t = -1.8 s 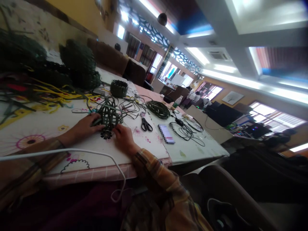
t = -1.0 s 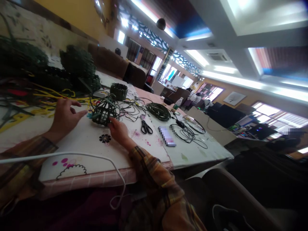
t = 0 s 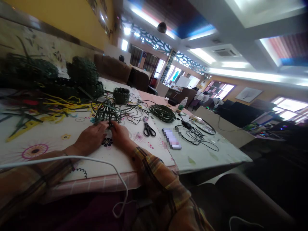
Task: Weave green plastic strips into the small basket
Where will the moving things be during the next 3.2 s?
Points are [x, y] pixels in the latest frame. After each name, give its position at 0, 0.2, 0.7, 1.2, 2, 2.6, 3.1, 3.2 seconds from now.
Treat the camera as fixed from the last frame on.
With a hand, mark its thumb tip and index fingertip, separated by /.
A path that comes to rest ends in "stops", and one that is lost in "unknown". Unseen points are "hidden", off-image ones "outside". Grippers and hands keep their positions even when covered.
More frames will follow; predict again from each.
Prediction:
partly woven dark green plastic basket: [107, 115] [107, 115] [108, 116] [106, 121] [109, 130] stops
left hand: [104, 133]/[109, 127] [103, 131]/[107, 128] [105, 127]/[106, 126] [101, 128]/[98, 131] [98, 136]/[98, 136] [96, 130]/[97, 131] [95, 130]/[93, 130] [95, 129]/[90, 133]
right hand: [111, 128]/[110, 122] [111, 128]/[109, 123] [111, 128]/[109, 123] [111, 127]/[110, 122] [116, 127]/[116, 129] [118, 129]/[115, 128] stops

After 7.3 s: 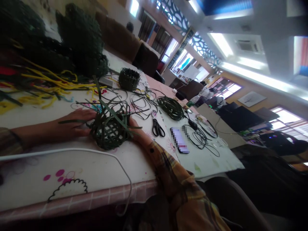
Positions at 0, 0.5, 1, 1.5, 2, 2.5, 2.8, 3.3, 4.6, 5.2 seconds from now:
partly woven dark green plastic basket: [110, 130] [115, 125] [118, 121] [112, 118] [119, 119] [113, 120] [115, 120] [117, 122] [117, 121] [126, 111]
right hand: [121, 126]/[116, 119] [124, 115]/[129, 106] [129, 134]/[130, 130] [113, 133]/[113, 123] [121, 132]/[127, 119] [123, 133]/[126, 125] [121, 134]/[126, 123] [121, 131]/[127, 127] [120, 130]/[123, 127] [147, 124]/[151, 118]

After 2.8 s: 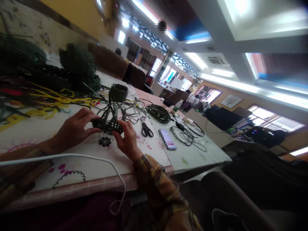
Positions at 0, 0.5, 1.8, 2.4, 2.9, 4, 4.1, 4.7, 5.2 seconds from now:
partly woven dark green plastic basket: [108, 121] [109, 123] [109, 122] [116, 114] [108, 118] [108, 120] [109, 120] [108, 123] [107, 123]
left hand: [101, 129]/[100, 118] [103, 130]/[102, 119] [105, 130]/[107, 123] [102, 125]/[97, 109] [98, 121]/[94, 113] [100, 124]/[100, 114] [99, 124]/[100, 115] [96, 124]/[96, 115] [95, 124]/[95, 115]
right hand: [113, 131]/[116, 122] [113, 129]/[118, 126] [112, 129]/[115, 127] [133, 122]/[137, 118] [124, 126]/[129, 122] [122, 127]/[127, 123] [122, 128]/[126, 123] [127, 124]/[126, 125] [123, 126]/[124, 129]

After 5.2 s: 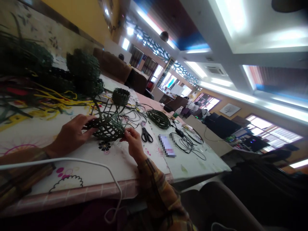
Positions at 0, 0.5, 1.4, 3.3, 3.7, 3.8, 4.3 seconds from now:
partly woven dark green plastic basket: [109, 127] [111, 120] [112, 121] [102, 131] [103, 130] [104, 130] [113, 127]
left hand: [97, 127]/[97, 118] [94, 123]/[92, 113] [95, 124]/[96, 117] [87, 137]/[86, 133] [93, 145]/[97, 135] [96, 142]/[98, 131] [109, 131]/[110, 122]
right hand: [124, 131]/[125, 133] [129, 130]/[132, 134] [127, 133]/[129, 137] [112, 144]/[113, 150] [113, 141]/[114, 144] [113, 140]/[114, 143] [121, 136]/[121, 139]

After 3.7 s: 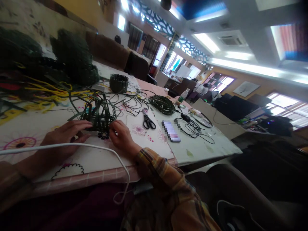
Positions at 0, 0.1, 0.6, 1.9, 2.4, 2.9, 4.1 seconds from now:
partly woven dark green plastic basket: [98, 119] [99, 119] [108, 115] stops
left hand: [89, 135]/[92, 125] [91, 132]/[93, 121] [104, 120]/[104, 110] [103, 120]/[105, 109] [107, 121]/[104, 108] [109, 121]/[106, 117] [107, 120]/[106, 119]
right hand: [110, 130]/[111, 133] [111, 129]/[111, 132] [117, 124]/[118, 127] [118, 122]/[120, 126] [118, 121]/[120, 126] [114, 122]/[117, 127] [120, 119]/[125, 124]

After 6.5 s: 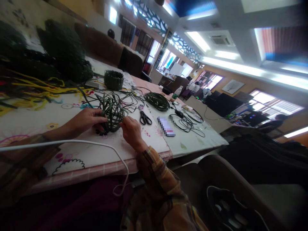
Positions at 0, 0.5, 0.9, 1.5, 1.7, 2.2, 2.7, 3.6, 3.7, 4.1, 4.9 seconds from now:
partly woven dark green plastic basket: [112, 116] [113, 115] [114, 116] [107, 119] [106, 119] [106, 120] [106, 120] [107, 114] [107, 114] [96, 109] [93, 105]
left hand: [110, 120]/[107, 119] [109, 120]/[106, 120] [105, 119]/[104, 117] [96, 119]/[97, 118] [96, 118]/[96, 114] [94, 117]/[89, 113] [95, 117]/[94, 107] unknown
right hand: [120, 122]/[122, 127] [120, 130]/[123, 133] [117, 131]/[121, 134] [120, 119]/[120, 114] [118, 121]/[117, 117] [119, 122]/[121, 111] [117, 122]/[119, 111] [133, 111]/[132, 109] [124, 114]/[123, 113] [97, 122]/[103, 113] [96, 119]/[109, 113]

